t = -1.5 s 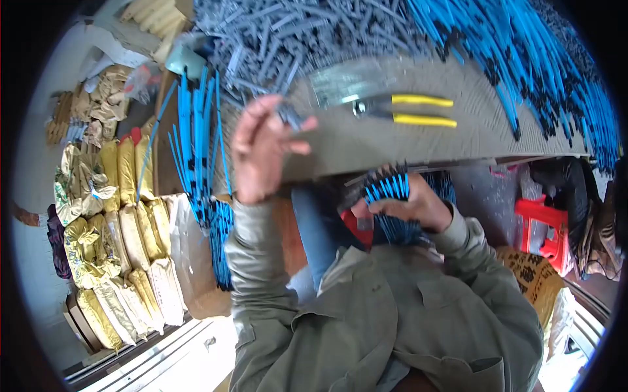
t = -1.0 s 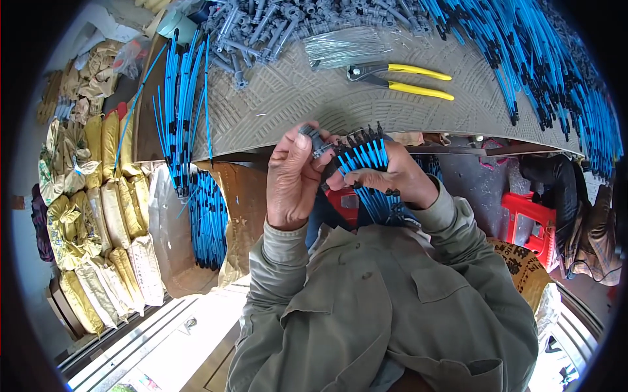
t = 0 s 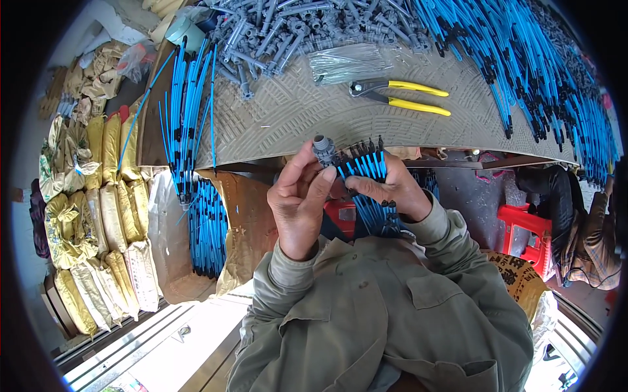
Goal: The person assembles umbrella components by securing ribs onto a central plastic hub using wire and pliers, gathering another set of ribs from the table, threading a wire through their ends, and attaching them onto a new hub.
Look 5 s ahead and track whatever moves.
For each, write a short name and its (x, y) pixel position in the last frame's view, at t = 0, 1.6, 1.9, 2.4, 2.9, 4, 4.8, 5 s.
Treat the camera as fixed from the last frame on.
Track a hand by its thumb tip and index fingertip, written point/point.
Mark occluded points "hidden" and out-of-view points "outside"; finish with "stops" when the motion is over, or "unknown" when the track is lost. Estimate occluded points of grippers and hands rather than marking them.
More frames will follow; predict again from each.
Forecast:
gray plastic hub: (325, 151) (325, 173) (323, 181) (334, 208) (322, 210) (336, 232) (360, 198) (344, 190)
bundle of blue umbrella ribs: (371, 183) (371, 198) (362, 202) (373, 217) (365, 219) (365, 228) (384, 209) (373, 204)
left hand: (329, 175)/(312, 140) (329, 192)/(318, 160) (321, 196)/(318, 164) (328, 227)/(335, 189) (315, 225)/(324, 192) (324, 252)/(342, 214) (364, 225)/(360, 174) (344, 207)/(342, 170)
right hand: (349, 187)/(341, 171) (352, 195)/(347, 170) (349, 200)/(349, 175) (361, 219)/(352, 190) (353, 226)/(350, 203) (358, 242)/(351, 225) (356, 221)/(377, 209) (344, 212)/(363, 197)

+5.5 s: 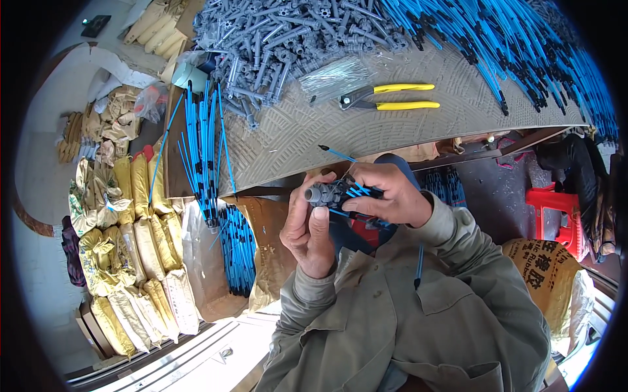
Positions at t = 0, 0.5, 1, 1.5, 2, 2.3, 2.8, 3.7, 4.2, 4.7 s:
gray plastic hub: (321, 195) (325, 196) (320, 202) (314, 203) (312, 213) (312, 223) (315, 224) (336, 252) (260, 301) (282, 279)
bundle of blue umbrella ribs: (353, 198) (355, 199) (357, 203) (355, 210) (344, 209) (350, 213) (355, 223) (385, 239) (278, 282) (296, 259)
yellow-handled pliers: (384, 97) (384, 97) (384, 97) (384, 97) (384, 97) (384, 97) (384, 97) (384, 97) (395, 94) (273, 213)
left hand: (325, 206)/(322, 180) (332, 210)/(323, 183) (328, 212)/(323, 185) (314, 217)/(311, 187) (324, 219)/(321, 193) (325, 237)/(322, 200) (326, 240)/(324, 203) (367, 239)/(344, 233) (277, 284)/(255, 285) (302, 266)/(281, 261)
right hand: (349, 213)/(352, 196) (351, 218)/(344, 196) (349, 218)/(350, 192) (356, 205)/(339, 188) (364, 220)/(347, 207) (361, 228)/(350, 213) (364, 215)/(353, 211) (395, 226)/(393, 217) (401, 101)/(406, 85) (296, 258)/(283, 251)

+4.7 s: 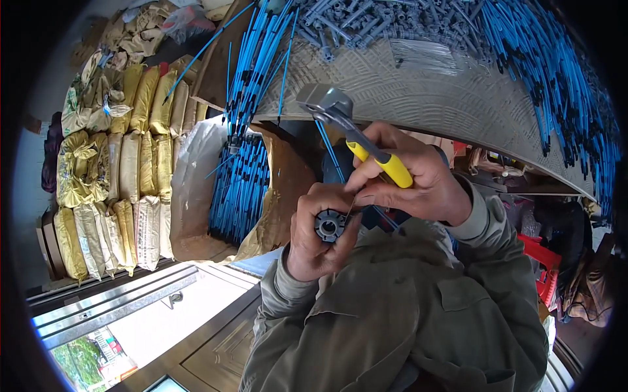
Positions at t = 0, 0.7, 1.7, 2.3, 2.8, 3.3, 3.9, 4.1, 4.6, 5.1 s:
gray plastic hub: (330, 225) (306, 214) (301, 203) (302, 193) (297, 191) (305, 220) (315, 215) (313, 206) (304, 193) (290, 199)
bundle of blue umbrella ribs: (355, 206) (330, 198) (311, 192) (326, 193) (317, 193) (304, 202) (321, 198) (327, 192) (327, 186) (319, 196)
yellow-handled pliers: (361, 142) (387, 167) (370, 197) (375, 142) (366, 158) (375, 205) (403, 202) (396, 206) (380, 172) (365, 137)
left hand: (354, 217)/(341, 202) (331, 209)/(311, 185) (326, 196)/(306, 180) (324, 192)/(307, 176) (318, 191)/(299, 171) (349, 256)/(338, 195) (350, 259)/(345, 189) (349, 258)/(349, 188) (356, 216)/(327, 164) (351, 226)/(300, 149)
right hand: (364, 203)/(357, 189) (410, 152)/(393, 129) (386, 193)/(379, 173) (366, 109)/(356, 99) (387, 153)/(383, 133) (412, 229)/(397, 182) (439, 218)/(412, 185) (442, 220)/(414, 193) (398, 177)/(393, 155) (347, 179)/(350, 174)

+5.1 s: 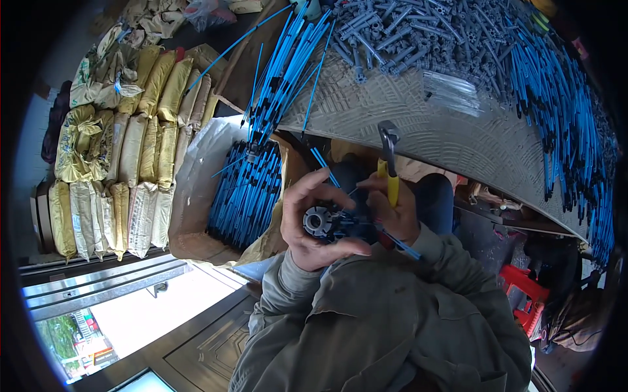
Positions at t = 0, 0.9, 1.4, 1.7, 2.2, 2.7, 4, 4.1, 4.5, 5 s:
gray plastic hub: (317, 221) (314, 231) (302, 225) (298, 226) (317, 257) (339, 268) (306, 233) (306, 232) (314, 227) (305, 210)
bundle of blue umbrella ribs: (345, 221) (335, 227) (327, 223) (323, 221) (349, 234) (361, 239) (334, 229) (332, 226) (335, 222) (327, 209)
yellow-handled pliers: (389, 165) (406, 192) (400, 184) (394, 187) (404, 239) (418, 255) (397, 229) (396, 230) (395, 208) (386, 193)
left hand: (372, 254)/(332, 172) (355, 224)/(342, 210) (352, 216)/(333, 203) (347, 212)/(327, 203) (365, 274)/(349, 215) (374, 297)/(377, 228) (349, 274)/(350, 216) (350, 273)/(349, 215) (364, 258)/(347, 202) (361, 234)/(338, 185)
right hand: (365, 203)/(367, 197) (408, 164)/(409, 154) (397, 149)/(396, 144) (394, 166)/(396, 157) (429, 261)/(419, 238) (453, 279)/(429, 254) (442, 257)/(412, 209) (444, 264)/(408, 224) (426, 211)/(418, 186) (403, 203)/(421, 183)

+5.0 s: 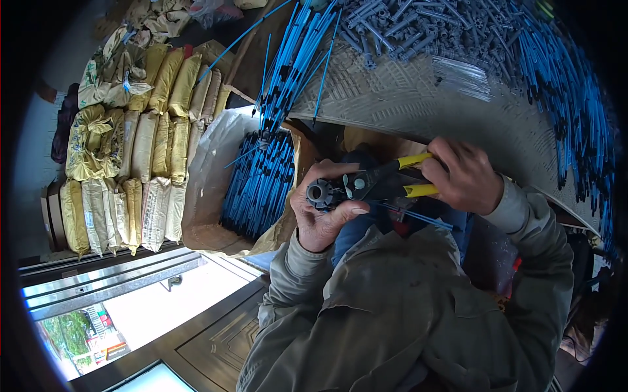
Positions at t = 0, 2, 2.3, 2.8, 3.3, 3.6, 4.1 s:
gray plastic hub: (319, 194) (340, 189) (203, 191) hidden hidden hidden hidden
bundle of blue umbrella ribs: (341, 193) (372, 200) (297, 200) (372, 216) (375, 206) (367, 221) (359, 237)
yellow-handled pliers: (400, 178) (426, 181) (456, 107) (452, 121) stops
left hand: (376, 218)/(351, 169) (372, 222)/(370, 164) (207, 218)/(227, 149) (233, 169)/(259, 139) (341, 193)/(352, 187) (358, 224)/(355, 200) (362, 241)/(354, 221)
right hand: (417, 188)/(434, 168) (463, 197)/(454, 174) (464, 137)/(472, 113) (414, 209)/(406, 161) (388, 239)/(383, 206) (378, 250)/(372, 212) (408, 221)/(367, 208)

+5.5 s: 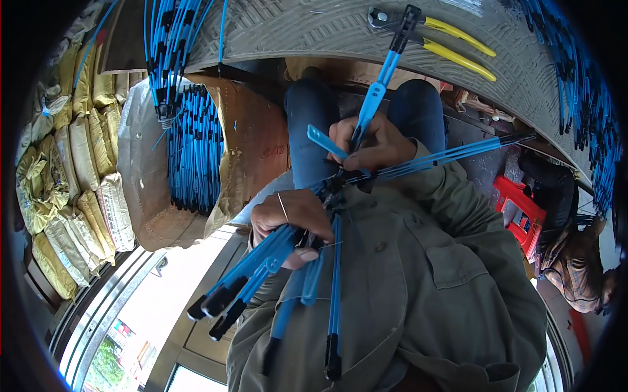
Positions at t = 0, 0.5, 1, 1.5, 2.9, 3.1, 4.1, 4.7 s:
bundle of blue umbrella ribs: (319, 216) (322, 217) (305, 215) (302, 206) (300, 215) (300, 223) (284, 230) (282, 225)
left hand: (319, 249)/(324, 228) (312, 253)/(314, 239) (317, 226)/(312, 217) (305, 196)/(301, 197) (294, 224)/(301, 204) (273, 247)/(283, 234) (284, 224)/(281, 222) (282, 210)/(275, 216)
right hand: (349, 170)/(340, 158) (388, 193)/(382, 177) (331, 195)/(328, 184) (321, 194)/(332, 183) (371, 147)/(366, 139) (358, 120)/(356, 103) (320, 203)/(315, 192) (318, 204)/(307, 184)

